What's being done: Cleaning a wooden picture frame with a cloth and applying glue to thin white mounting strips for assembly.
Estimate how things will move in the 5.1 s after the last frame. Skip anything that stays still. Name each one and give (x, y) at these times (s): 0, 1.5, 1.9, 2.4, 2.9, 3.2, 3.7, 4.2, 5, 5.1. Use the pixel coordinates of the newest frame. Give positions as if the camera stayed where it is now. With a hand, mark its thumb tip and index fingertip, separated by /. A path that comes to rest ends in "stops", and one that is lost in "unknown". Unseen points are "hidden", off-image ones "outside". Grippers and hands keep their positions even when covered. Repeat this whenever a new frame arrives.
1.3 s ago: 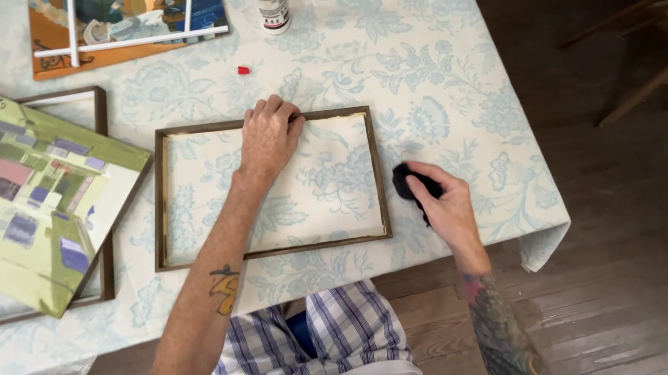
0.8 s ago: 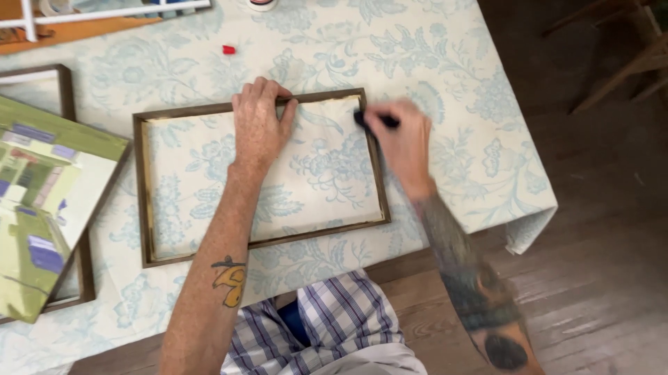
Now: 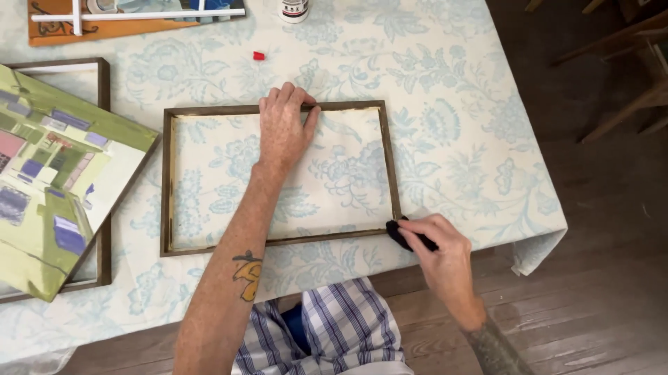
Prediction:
black cloth: (405, 234) (380, 112) (391, 174) (383, 119) (389, 168) (382, 119) (410, 244) (396, 200) (384, 159) (377, 112)
right hand: (396, 220)/(395, 219) (388, 112)/(376, 107) (393, 169)/(383, 166) (390, 112)/(379, 108) (394, 155)/(380, 152) (385, 118)/(376, 116) (412, 243)/(411, 229) (398, 202)/(391, 191) (387, 150)/(381, 146) (380, 111)/(375, 106)

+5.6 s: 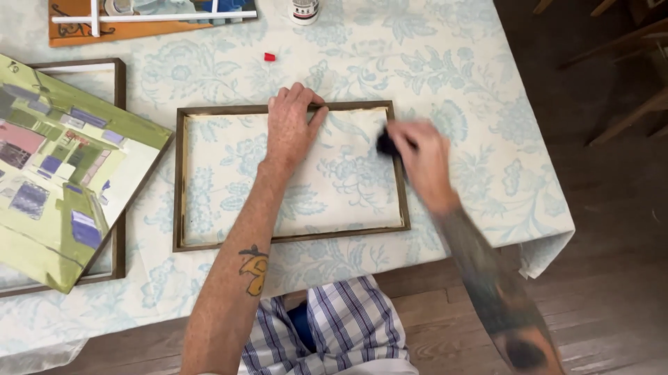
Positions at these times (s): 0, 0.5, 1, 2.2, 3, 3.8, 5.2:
brown wooden picture frame: (290, 174) (288, 171) (288, 171) (303, 216) (273, 215) (265, 210) (239, 258)
black cloth: (388, 143) (444, 282) (469, 293) outside (309, 239) outside (363, 180)
left hand: (327, 109)/(319, 104) (345, 118)/(368, 95) (401, 217)/(410, 189) outside outside outside outside
right hand: (389, 135)/(386, 132) (440, 277)/(439, 264) (469, 285)/(468, 271) outside (381, 307)/(336, 286) (356, 364)/(301, 369) (388, 190)/(370, 189)

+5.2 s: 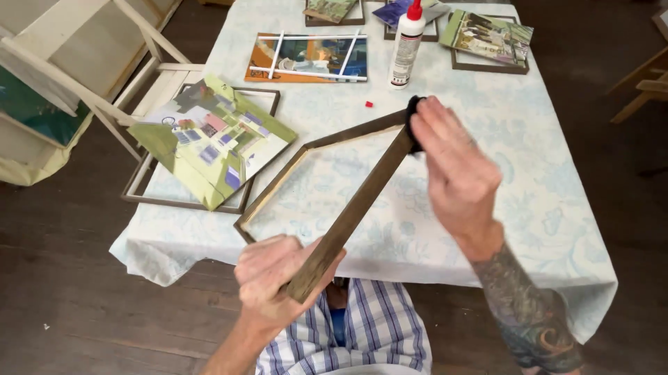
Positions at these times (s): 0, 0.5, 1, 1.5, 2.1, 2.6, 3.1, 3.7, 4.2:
brown wooden picture frame: (326, 198) (322, 213) outside outside outside outside outside outside outside
black cloth: (414, 123) (404, 143) (133, 280) (78, 359) outside outside (49, 369) outside outside
left hand: (335, 254)/(322, 244) (331, 268)/(327, 254) outside outside outside outside outside outside outside
right hand: (427, 137)/(417, 120) (417, 161)/(407, 146) outside (124, 352)/(85, 364) outside outside (115, 359)/outside outside outside

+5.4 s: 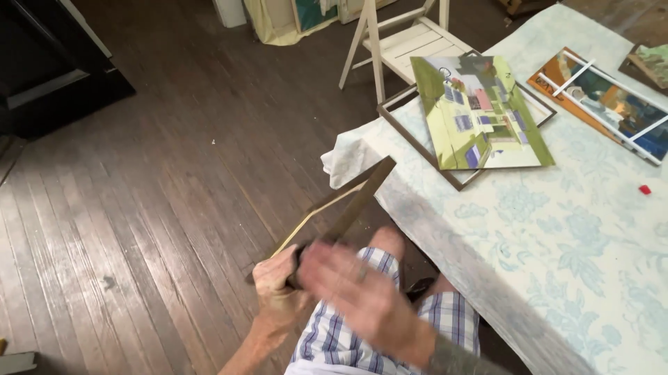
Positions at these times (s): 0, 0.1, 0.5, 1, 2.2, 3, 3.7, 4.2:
brown wooden picture frame: (324, 224) (326, 223) (320, 230) (322, 231) (308, 246) (296, 241) (278, 260) (316, 235)
black cloth: (299, 260) (301, 258) (306, 253) (312, 245) (407, 237) (318, 278) (316, 296) (317, 372)
left hand: (323, 265)/(314, 263) (327, 263)/(320, 264) (324, 267)/(317, 260) (318, 268)/(313, 272) (269, 280)/(265, 272) (296, 266)/(285, 254) (276, 306)/(275, 283) (276, 314)/(267, 291)
right hand: (355, 260)/(324, 243) (375, 229)/(358, 210) (380, 225)/(362, 205) (351, 252)/(330, 239) (402, 230)/(398, 192) (298, 278)/(302, 249) (293, 292)/(286, 259) (294, 320)/(266, 307)

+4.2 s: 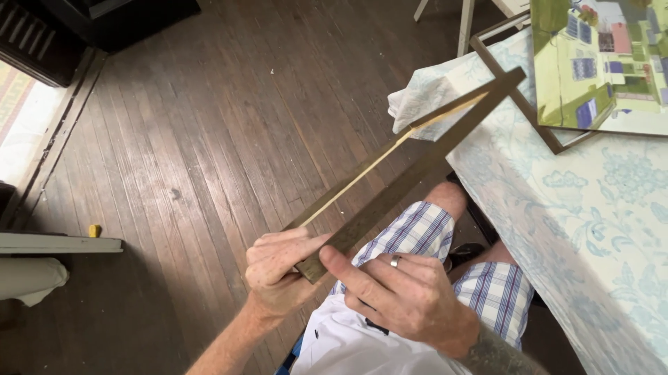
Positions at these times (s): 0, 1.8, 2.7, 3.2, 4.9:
brown wooden picture frame: (391, 182) (397, 165) (371, 205) (371, 208) (393, 183)
black cloth: (377, 325) (375, 247) (414, 184) (470, 139) (376, 218)
left hand: (338, 258)/(330, 234) (350, 248)/(334, 251) (307, 276)/(290, 258) (299, 280)/(287, 266) (350, 249)/(331, 252)
right hand: (356, 268)/(331, 250) (386, 231)/(365, 219) (423, 181)/(422, 153) (470, 163)/(463, 142) (372, 247)/(349, 233)

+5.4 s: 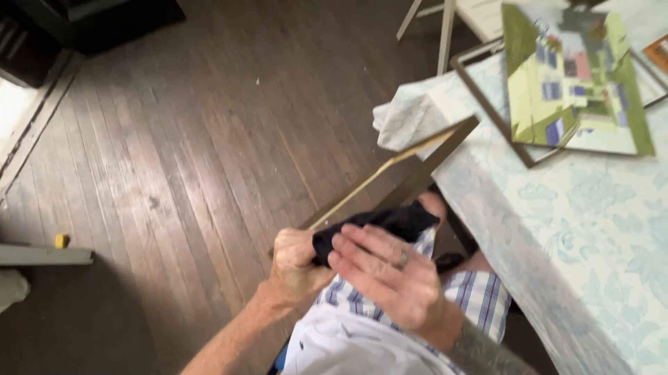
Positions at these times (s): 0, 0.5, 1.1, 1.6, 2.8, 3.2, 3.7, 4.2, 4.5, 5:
brown wooden picture frame: (378, 191) (378, 205) (382, 209) (385, 204) (364, 250) (368, 243) (362, 220) (354, 224) (360, 236) (358, 243)
black cloth: (371, 226) (439, 167) (409, 216) (422, 202) (476, 237) (459, 229) (379, 252) (434, 207) (405, 248) (480, 206)
left hand: (351, 262)/(333, 251) (337, 267)/(335, 235) (345, 269)/(335, 269) (359, 259)/(347, 254) (297, 281)/(287, 269) (314, 277)/(303, 274) (352, 264)/(330, 269) (329, 287)/(328, 273) (313, 296)/(318, 281) (298, 278)/(298, 284)
right hand: (413, 226)/(363, 215) (409, 194)/(406, 171) (373, 254)/(364, 237) (396, 247)/(369, 227) (469, 223)/(455, 216) (452, 220)/(434, 216) (364, 261)/(348, 253) (440, 202)/(427, 197) (407, 240)/(394, 231) (477, 211)/(466, 195)

